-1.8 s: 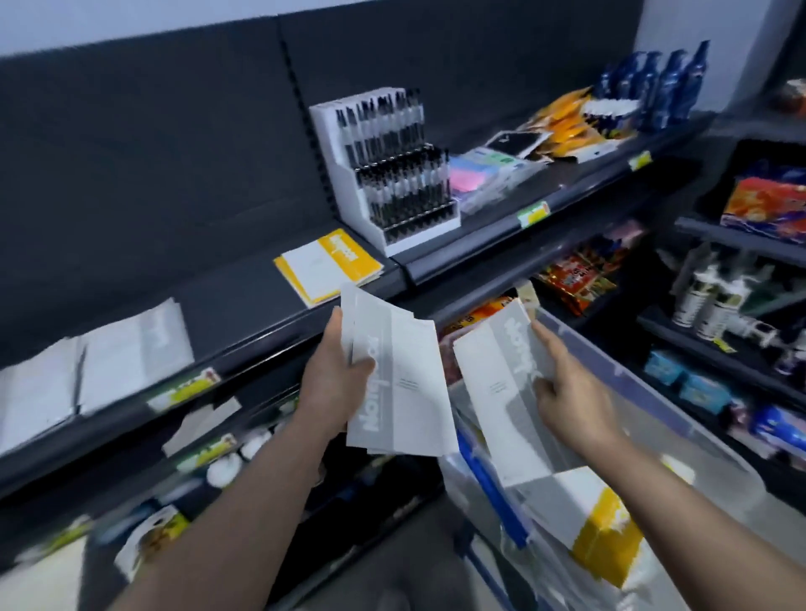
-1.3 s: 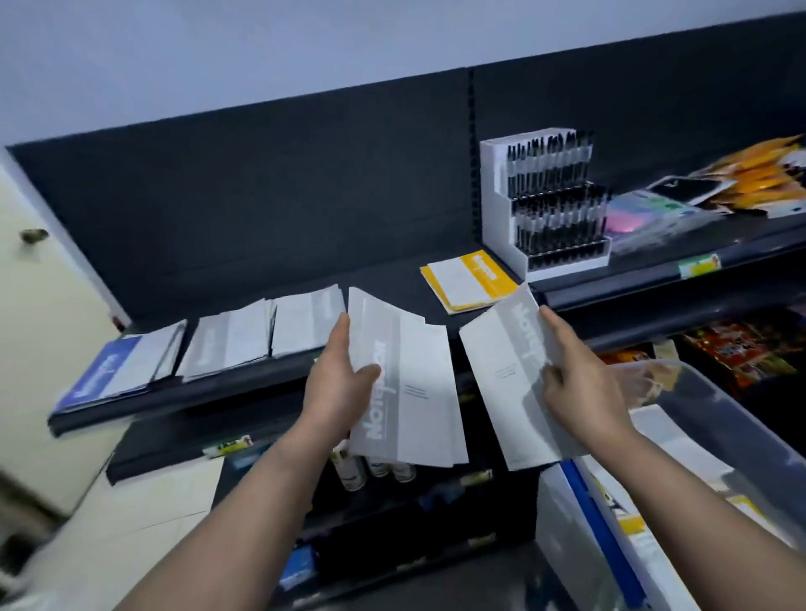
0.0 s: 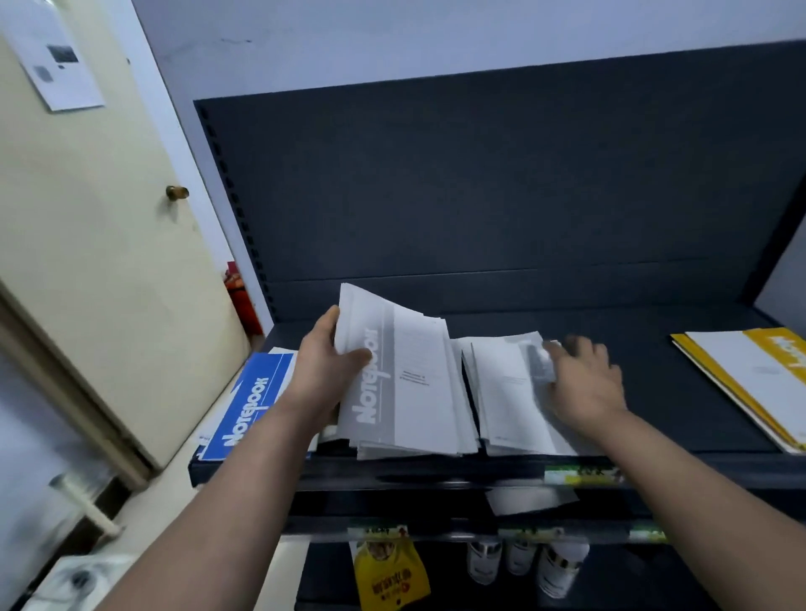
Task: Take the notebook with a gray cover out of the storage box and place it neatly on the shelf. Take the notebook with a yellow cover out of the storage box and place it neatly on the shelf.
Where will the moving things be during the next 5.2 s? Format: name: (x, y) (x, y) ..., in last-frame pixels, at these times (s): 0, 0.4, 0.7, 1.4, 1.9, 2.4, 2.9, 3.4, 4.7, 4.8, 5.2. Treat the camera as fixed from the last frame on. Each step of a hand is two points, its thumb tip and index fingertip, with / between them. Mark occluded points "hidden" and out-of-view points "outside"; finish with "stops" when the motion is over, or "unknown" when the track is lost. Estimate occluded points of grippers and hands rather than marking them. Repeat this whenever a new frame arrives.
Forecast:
stack of gray notebooks: (401, 378) (419, 386) (421, 398) stops
left hand: (361, 354)/(362, 316) (369, 380)/(370, 368) (373, 369)/(377, 343) (760, 460)/(772, 432) outside outside outside outside outside outside outside
right hand: (552, 380)/(547, 345) (522, 368)/(501, 351) (505, 376)/(495, 359) outside unknown

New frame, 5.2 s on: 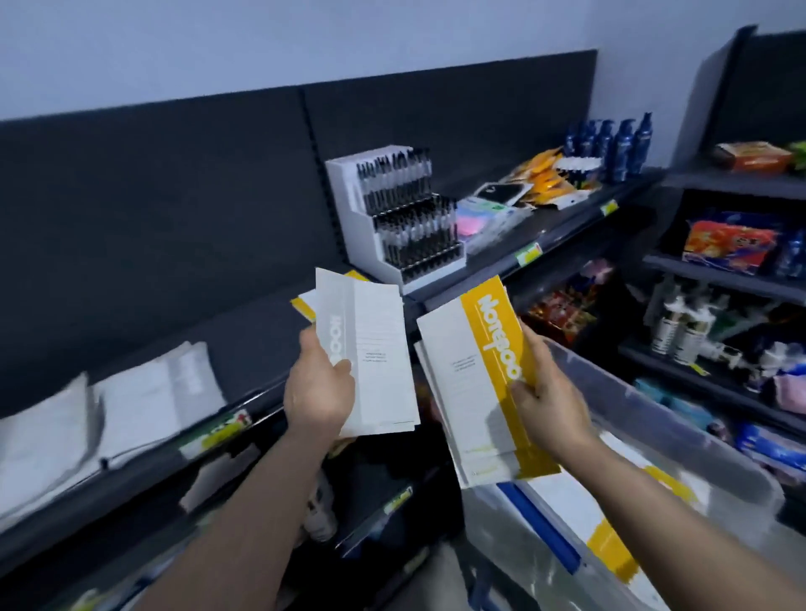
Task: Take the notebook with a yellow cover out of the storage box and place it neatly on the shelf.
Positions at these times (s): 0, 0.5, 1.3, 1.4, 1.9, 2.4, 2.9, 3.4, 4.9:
stack of gray notebooks: (365, 355) (112, 360) (111, 317) (120, 318) (140, 331) outside outside outside hidden
stack of yellow notebooks: (482, 382) (299, 347) (259, 325) (262, 336) (266, 352) (271, 343) (271, 343) (271, 343) hidden
left hand: (337, 357)/(318, 325) (84, 367)/(59, 344) (79, 333)/(54, 318) (88, 333)/(61, 320) (110, 343)/(84, 329) outside outside (87, 386)/(95, 356) (541, 400)/(548, 391)
right hand: (518, 381)/(523, 319) (322, 337)/(329, 288) (273, 309)/(268, 274) (276, 316)/(274, 281) (277, 335)/(260, 322) (195, 366)/(175, 358) (136, 395)/(123, 382) (227, 396)/(218, 375) (635, 517)/(656, 493)

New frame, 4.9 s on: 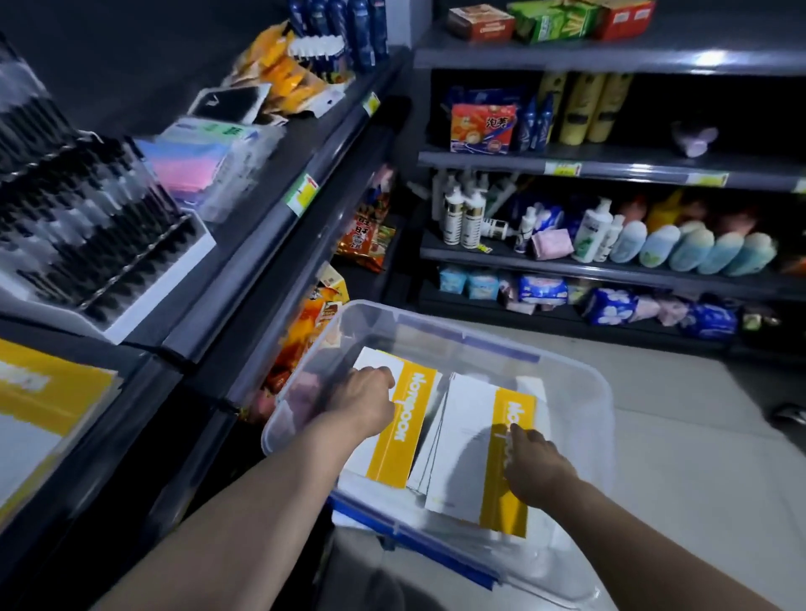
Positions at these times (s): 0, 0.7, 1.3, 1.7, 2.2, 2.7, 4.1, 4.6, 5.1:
stack of yellow notebooks: (481, 451) (467, 450) (492, 441) (485, 447) (476, 452) (493, 416) outside outside outside
thin stack of yellow notebooks: (388, 418) (388, 418) (388, 418) (409, 429) (413, 429) (386, 380) outside outside outside
left hand: (388, 393)/(390, 373) (370, 406)/(375, 390) (361, 421)/(358, 395) (392, 448)/(340, 382) (378, 435)/(356, 395) (350, 378)/(352, 326) outside outside outside
right hand: (512, 464)/(516, 421) (491, 465)/(517, 456) (540, 465)/(553, 406) (525, 471)/(543, 408) (519, 469)/(523, 415) (540, 428)/(523, 353) (27, 445)/outside outside outside

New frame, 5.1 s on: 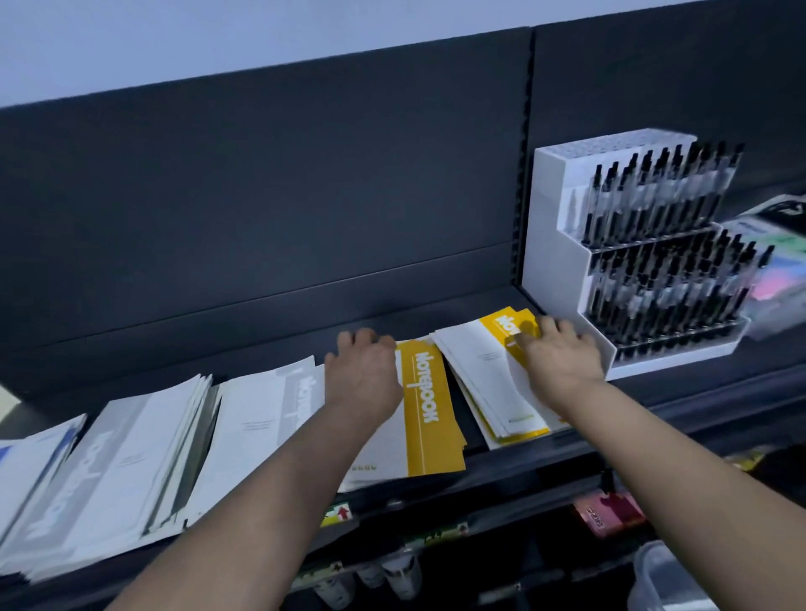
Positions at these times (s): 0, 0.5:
left hand: (386, 368)/(388, 339) (466, 433)/(474, 406)
right hand: (540, 354)/(518, 330) (692, 532)/(670, 466)

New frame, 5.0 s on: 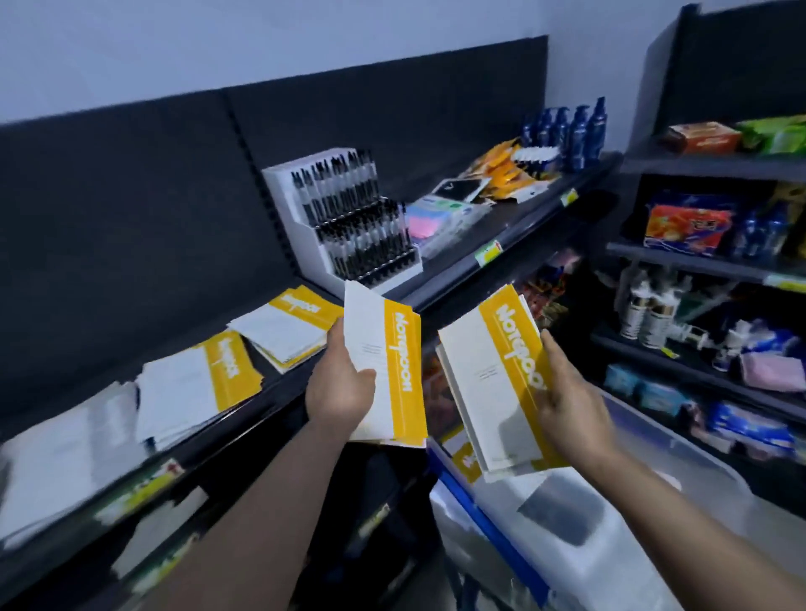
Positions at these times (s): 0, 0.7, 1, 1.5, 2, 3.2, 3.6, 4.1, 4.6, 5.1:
stack of yellow notebooks: (501, 384) (328, 368) (322, 342) (288, 322) (291, 308) (312, 319) stops
stack of yellow notebooks: (384, 365) (137, 363) (199, 365) (210, 386) (200, 386) stops
left hand: (364, 366)/(344, 314) (108, 370)/(64, 344) (159, 372)/(109, 337) (155, 373)/(160, 343) (179, 323)/(172, 297) (231, 387)/(232, 358) (338, 443)/(341, 400) (461, 437)/(465, 399) (475, 444)/(472, 428) (492, 434)/(486, 416)
right hand: (536, 390)/(547, 323) (360, 365)/(361, 304) (347, 341)/(350, 283) (305, 311)/(305, 265) (296, 287)/(291, 266) (380, 384)/(383, 362) (521, 492)/(536, 467) (620, 530)/(629, 504) (620, 512)/(622, 493) (608, 498)/(617, 480)

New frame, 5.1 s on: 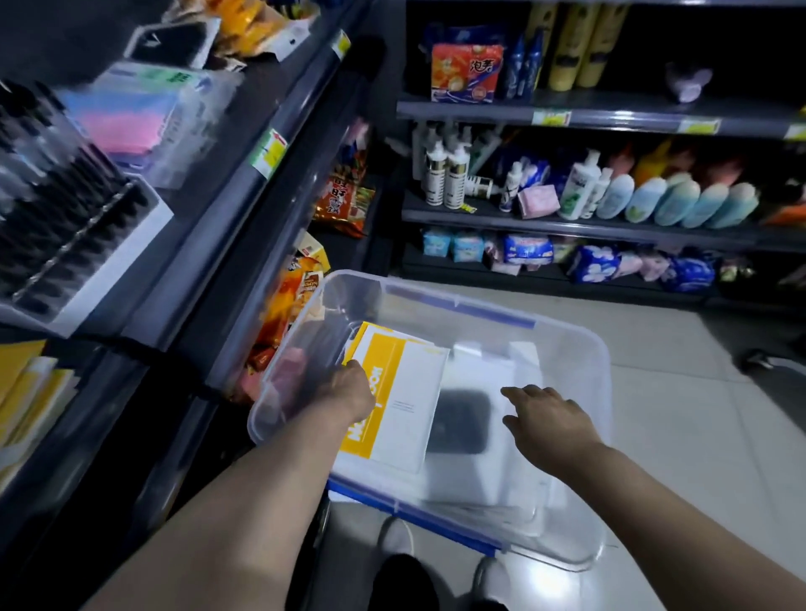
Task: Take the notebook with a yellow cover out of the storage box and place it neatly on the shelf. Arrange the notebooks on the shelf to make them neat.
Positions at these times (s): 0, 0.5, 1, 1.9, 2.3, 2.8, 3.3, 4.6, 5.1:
thin stack of yellow notebooks: (393, 397) (401, 407) (411, 416) (288, 400) outside outside outside outside outside
left hand: (368, 393)/(350, 371) (391, 400)/(342, 362) (395, 410)/(366, 391) (246, 446)/(217, 441) outside unknown
right hand: (507, 409)/(503, 381) (485, 415)/(482, 393) (460, 443)/(447, 417) (395, 410)/(368, 380) outside/(43, 582) outside outside unknown

